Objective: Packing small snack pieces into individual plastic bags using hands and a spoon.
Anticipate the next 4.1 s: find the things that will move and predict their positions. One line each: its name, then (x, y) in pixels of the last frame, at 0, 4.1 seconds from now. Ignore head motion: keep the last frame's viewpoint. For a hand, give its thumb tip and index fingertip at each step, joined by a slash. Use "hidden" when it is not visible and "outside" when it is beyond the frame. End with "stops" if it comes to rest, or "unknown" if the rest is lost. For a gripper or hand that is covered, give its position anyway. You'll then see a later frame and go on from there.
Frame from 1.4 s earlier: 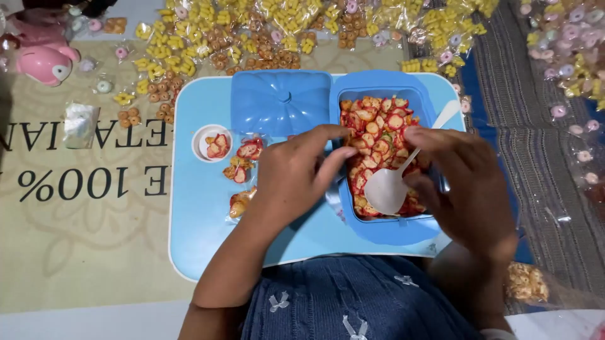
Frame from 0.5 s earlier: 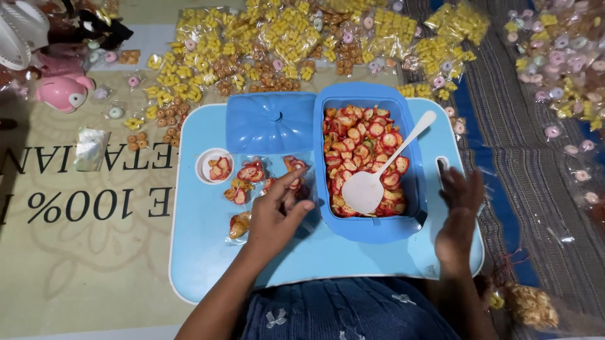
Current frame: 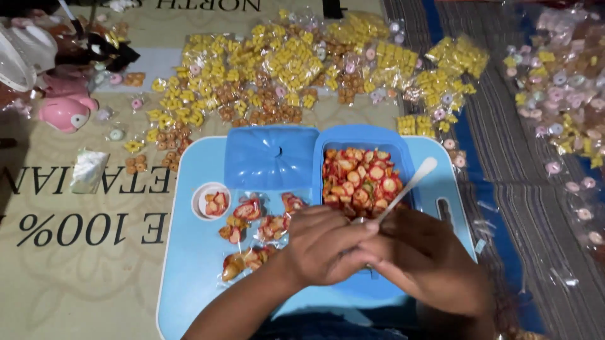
left hand: (377, 248)/(371, 225) (165, 286)/(178, 284)
right hand: (373, 263)/(367, 237) (452, 187)/(438, 183)

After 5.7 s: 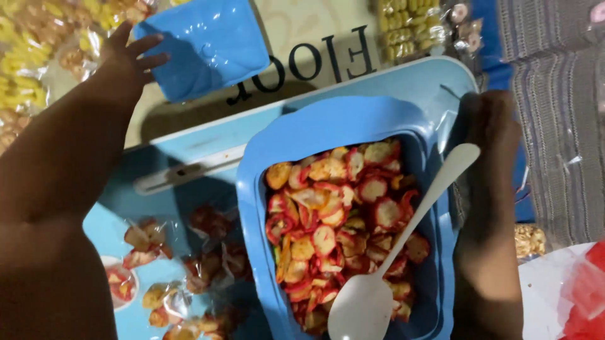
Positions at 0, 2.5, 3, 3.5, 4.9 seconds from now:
blue plastic lid: (203, 49) (365, 117) (359, 141) (369, 138) (369, 138)
left hand: (150, 54)/(155, 32) (322, 147)/(304, 92) (312, 169)/(297, 114) (310, 159)/(271, 103) (339, 213)/(343, 206)

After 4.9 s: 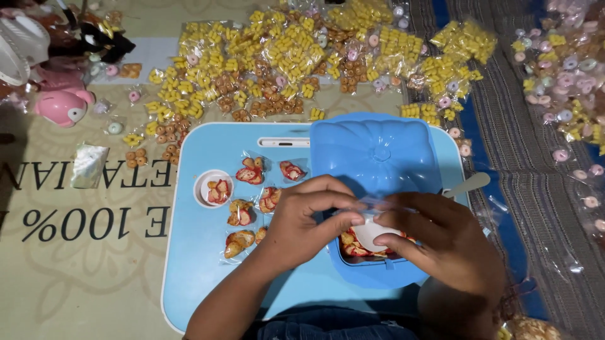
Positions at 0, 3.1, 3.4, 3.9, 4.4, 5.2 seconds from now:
white plastic spoon: (389, 227) (389, 227) (424, 218) (456, 228) (473, 218) (427, 218)
small clear plastic bag: (371, 208) (347, 190) (348, 196) (351, 198) stops
left hand: (360, 220)/(362, 213) (333, 202)/(329, 196) (335, 210)/(336, 205) stops
right hand: (382, 243)/(382, 218) (512, 174)/(529, 160) (506, 202)/(535, 180) (514, 300)/(516, 293) (565, 208)/(572, 196) (520, 205)/(525, 191)

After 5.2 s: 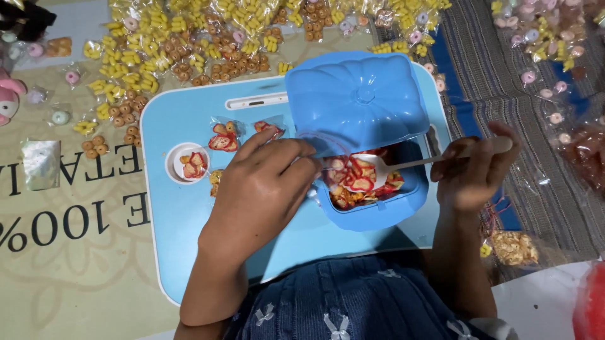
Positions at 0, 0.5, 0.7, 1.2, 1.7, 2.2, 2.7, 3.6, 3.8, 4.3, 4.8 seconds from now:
white plastic spoon: (406, 165) (423, 172) (429, 175) (443, 179) (450, 176) (427, 190) (423, 198) (413, 181) (408, 172) (412, 171) (443, 176)
small clear plastic bag: (329, 159) (327, 158) (323, 142) (333, 147) (356, 162) (351, 157) (349, 159) (302, 182) (298, 169) (303, 162) (334, 161)
left hand: (313, 172)/(311, 167) (313, 165)/(313, 158) (311, 153)/(310, 146) (323, 155)/(323, 147) (350, 174)/(348, 171) (350, 170)/(346, 165) (351, 169)/(346, 165) (288, 190)/(285, 194) (291, 176)/(284, 177) (298, 169)/(295, 166) (332, 169)/(327, 166)
right hand: (495, 139)/(499, 124) (527, 147)/(528, 128) (538, 151)/(534, 131) (566, 169)/(576, 142) (565, 236)/outside (498, 277)/(531, 284) (514, 295)/(540, 299) (500, 167)/(510, 152) (495, 148)/(497, 132) (496, 143)/(500, 125) (570, 183)/(579, 159)

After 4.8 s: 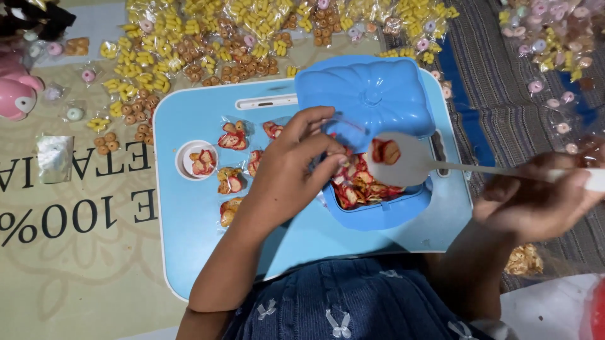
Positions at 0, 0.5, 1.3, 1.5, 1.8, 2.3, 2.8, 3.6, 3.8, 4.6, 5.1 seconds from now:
white plastic spoon: (452, 166) (453, 177) (441, 180) stops
small clear plastic bag: (345, 153) (359, 156) (360, 144) (363, 151) (362, 154) (342, 156) (344, 173) (364, 180) (363, 179) (364, 168) (364, 167)
left hand: (343, 160)/(338, 158) (358, 171)/(355, 169) (358, 168)/(358, 159) (365, 176)/(364, 169) (362, 178)/(360, 174) (340, 175)/(335, 175) (351, 187)/(350, 186) (366, 172)/(373, 172) (367, 171)/(372, 156) (369, 177)/(365, 138) (359, 164)/(372, 156)
right hand: (576, 179)/(585, 155) (537, 239)/(572, 244) (463, 165)/(478, 145) (360, 191)/(384, 149) (355, 186)/(381, 146) (356, 192)/(389, 139) (342, 208)/(361, 156) (355, 191)/(402, 132) (356, 190)/(404, 128) (381, 179)/(409, 143) (380, 171)/(401, 159)

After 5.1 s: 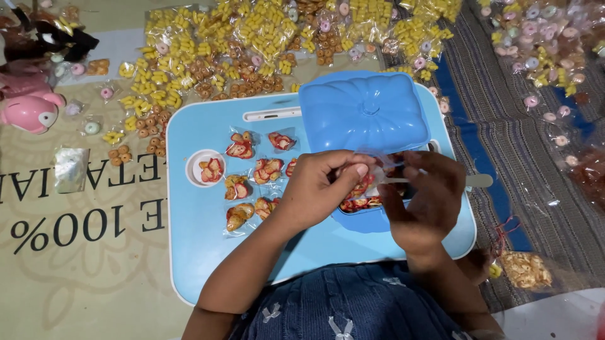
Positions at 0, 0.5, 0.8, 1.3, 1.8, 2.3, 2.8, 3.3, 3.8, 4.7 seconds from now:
small clear plastic bag: (367, 174) (367, 187) (367, 186) (324, 156) (350, 170) (342, 167) (373, 183) (374, 180) (376, 178) (376, 184)
left hand: (362, 170)/(374, 164) (357, 184)/(370, 187) (360, 183)/(369, 181) (315, 147)/(324, 126) (339, 160)/(345, 138) (329, 156)/(339, 138) (361, 184)/(372, 174) (368, 177)/(375, 163) (381, 187)/(380, 159) (377, 183)/(382, 172)
right hand: (383, 177)/(401, 165) (372, 174)/(371, 166) (377, 170)/(371, 175) (574, 149)/(578, 154) (496, 194)/(521, 164) (493, 128)/(504, 78) (372, 194)/(374, 183) (400, 168)/(392, 166) (392, 174)/(397, 164) (380, 179)/(382, 172)

